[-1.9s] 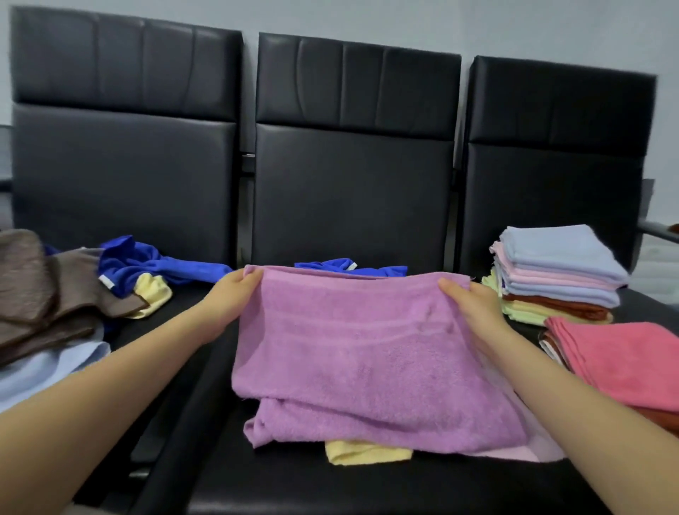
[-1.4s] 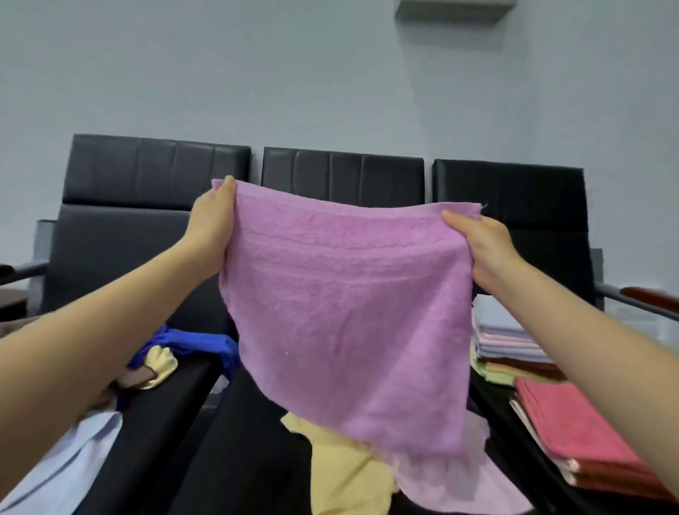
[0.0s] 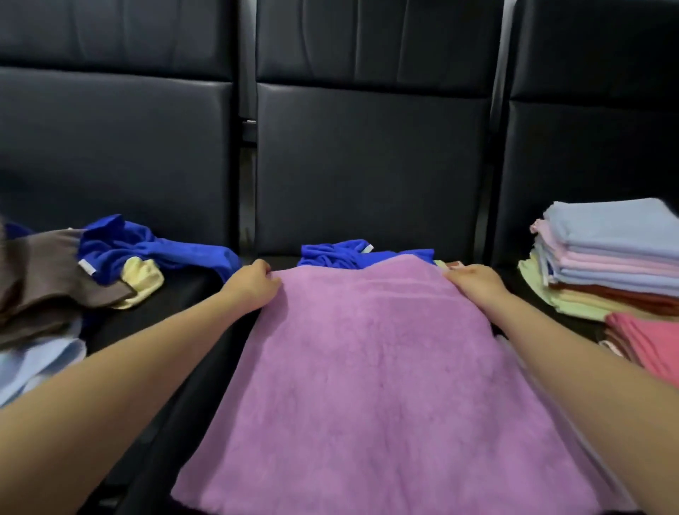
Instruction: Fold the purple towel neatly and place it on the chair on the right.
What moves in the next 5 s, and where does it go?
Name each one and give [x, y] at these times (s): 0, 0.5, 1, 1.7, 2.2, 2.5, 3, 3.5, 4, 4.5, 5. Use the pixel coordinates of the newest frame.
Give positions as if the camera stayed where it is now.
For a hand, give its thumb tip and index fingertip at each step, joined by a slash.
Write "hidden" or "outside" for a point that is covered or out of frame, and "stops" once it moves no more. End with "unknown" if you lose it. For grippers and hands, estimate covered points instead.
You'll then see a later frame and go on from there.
purple towel: [382, 388] [379, 366] [388, 353] [386, 365] [380, 339] [374, 341] [388, 343] [399, 403] [379, 360] [381, 366] [395, 365]
left hand: [273, 275]/[266, 268] [277, 343]/[243, 363] [247, 385]/[237, 394] outside [368, 461]/[354, 422] [327, 410]/[271, 407] [297, 405]/[262, 422] [292, 392]/[260, 413] [278, 302]/[270, 313] [271, 338]/[263, 312] [268, 334]/[265, 306]
right hand: [441, 275]/[443, 282] [492, 341]/[496, 352] [571, 406]/[556, 385] outside [419, 457]/[406, 419] [488, 400]/[514, 423] [551, 425]/[529, 428] [541, 438]/[535, 437] [492, 305]/[488, 309] [471, 336]/[483, 344] [515, 344]/[510, 345]

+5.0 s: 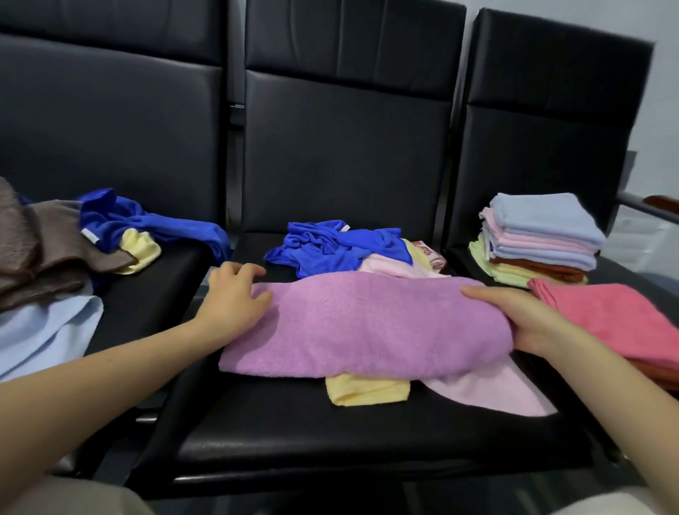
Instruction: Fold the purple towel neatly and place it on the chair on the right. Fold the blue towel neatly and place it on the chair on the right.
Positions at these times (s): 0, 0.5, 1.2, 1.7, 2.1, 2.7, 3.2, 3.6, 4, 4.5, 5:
purple towel: [366, 324] [336, 328] [289, 323] [288, 324] [388, 288] [572, 313] [602, 317] stops
blue towel: [361, 245] [361, 245] [361, 245] [361, 245] [361, 245] [361, 245] [361, 245] [363, 243] [356, 232] [368, 259] [390, 276]
blue towel: [302, 244] [302, 244] [302, 244] [302, 244] [302, 244] [302, 244] [302, 244] [302, 244] [321, 227] [246, 281] [230, 297]
left hand: [267, 290]/[262, 268] [321, 273]/[339, 298] [258, 279]/[255, 285] [285, 278]/[287, 290] [388, 273]/[387, 273] [588, 321]/[565, 301] [394, 257]/[398, 248] [353, 269]/[348, 266] [312, 211]/[318, 218] [286, 194]/[277, 213] [332, 241]/[331, 246]
right hand: [456, 292]/[454, 296] [354, 282]/[356, 272] [343, 298]/[351, 294] [310, 309]/[315, 309] [438, 280]/[435, 268] [651, 320]/[677, 302] [473, 267]/[473, 269] [385, 257]/[390, 266] [400, 237]/[408, 249] [462, 217]/[470, 232] [451, 223]/[442, 239]

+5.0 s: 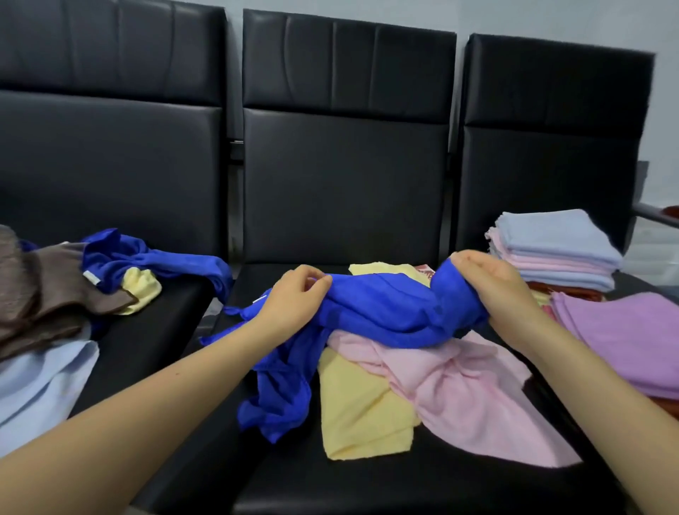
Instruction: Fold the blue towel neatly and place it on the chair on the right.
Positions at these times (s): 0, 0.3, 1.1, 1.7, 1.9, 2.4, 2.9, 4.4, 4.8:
blue towel: [387, 310] [388, 313] [401, 287] [387, 304] [359, 360] [352, 378] [356, 389] [358, 341] [354, 379]
left hand: [327, 274]/[327, 278] [358, 300]/[337, 310] [327, 204]/[340, 219] [276, 111]/[281, 125] [277, 218]/[280, 238] [270, 264]/[257, 250] [329, 331]/[334, 335] [279, 344]/[272, 360] [276, 388]/[262, 425]
right hand: [446, 253]/[439, 271] [449, 256]/[443, 270] [495, 231]/[482, 240] [485, 143]/[478, 153] [453, 262]/[449, 262] [424, 262]/[423, 257] [400, 315]/[391, 317] [455, 350]/[439, 355] [429, 419]/[456, 446]

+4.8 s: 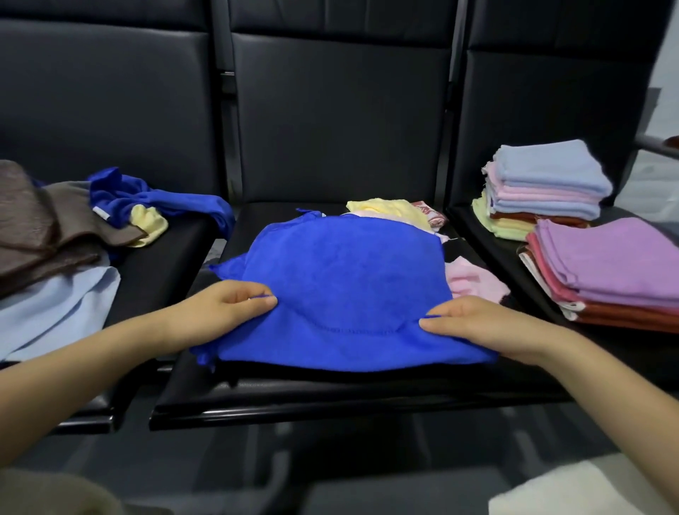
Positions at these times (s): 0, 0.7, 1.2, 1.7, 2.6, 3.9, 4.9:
blue towel: [348, 292] [351, 258] [351, 265] [350, 261] [367, 269] [374, 290] [329, 291]
left hand: [279, 298]/[269, 325] [269, 203]/[271, 204] [261, 241]/[255, 245] [262, 247]/[255, 255] [292, 243]/[282, 256] [361, 251]/[345, 264] [300, 254]/[295, 263]
right hand: [412, 322]/[434, 343] [428, 211]/[430, 221] [420, 237]/[444, 254] [425, 252]/[431, 262] [450, 247]/[447, 250] [408, 251]/[410, 247] [343, 263]/[354, 269]

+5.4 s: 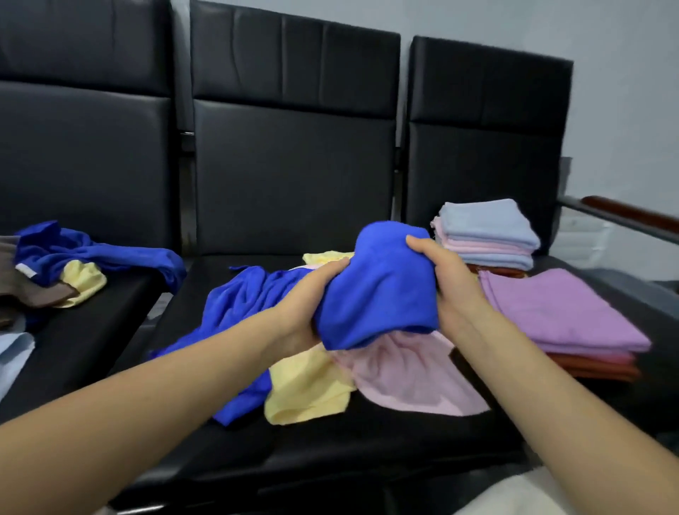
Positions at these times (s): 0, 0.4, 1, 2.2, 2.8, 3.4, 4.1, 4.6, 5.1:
blue towel: [380, 287] [541, 272] [570, 303] stops
blue towel: [239, 313] [239, 313] [239, 313] [271, 310] [319, 349] [310, 311] [311, 328] [303, 327] [308, 321]
left hand: [356, 271]/[367, 286] [517, 263]/[512, 240] [409, 251]/[415, 248] [217, 260]/[215, 275] [251, 300]/[247, 318] [227, 246]/[238, 247] [239, 293]/[233, 292] [253, 337]/[232, 352] [240, 291]/[246, 296]
right hand: [401, 241]/[383, 249] [596, 244]/[587, 243] [486, 266]/[483, 264] [347, 249]/[342, 252] [380, 316]/[380, 323] [397, 248]/[389, 238] [384, 285]/[380, 284] [358, 337]/[365, 338] [380, 290]/[367, 286]

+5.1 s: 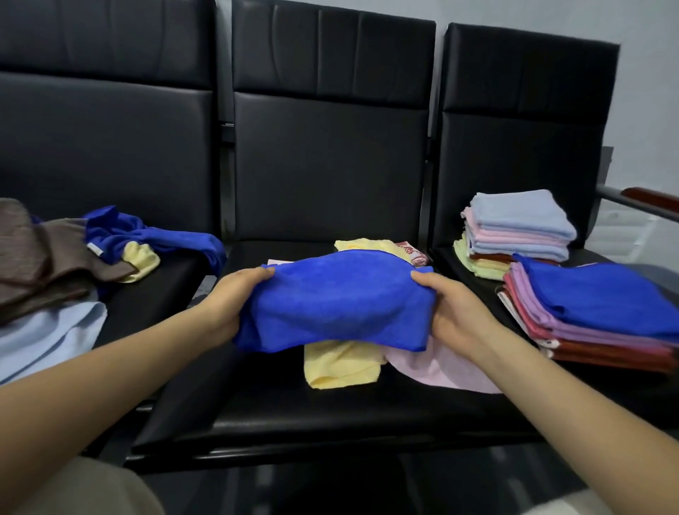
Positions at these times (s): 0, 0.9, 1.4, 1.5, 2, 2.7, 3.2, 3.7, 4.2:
blue towel: [339, 303] [352, 332] [349, 310] [347, 305] [353, 303] [349, 324] [347, 310] [346, 308] [354, 309]
left hand: [276, 273]/[280, 279] [319, 390]/[317, 379] [326, 346]/[322, 347] [318, 331]/[313, 330] [273, 290]/[272, 310] [270, 288]/[275, 297] [271, 284]/[266, 282] [269, 298]/[255, 285] [252, 312]/[247, 298]
right hand: [408, 276]/[395, 272] [374, 403]/[384, 385] [362, 375]/[364, 368] [385, 340]/[381, 343] [456, 284]/[449, 297] [444, 264]/[438, 277] [414, 277]/[425, 295] [431, 304]/[442, 330] [465, 323]/[469, 333]

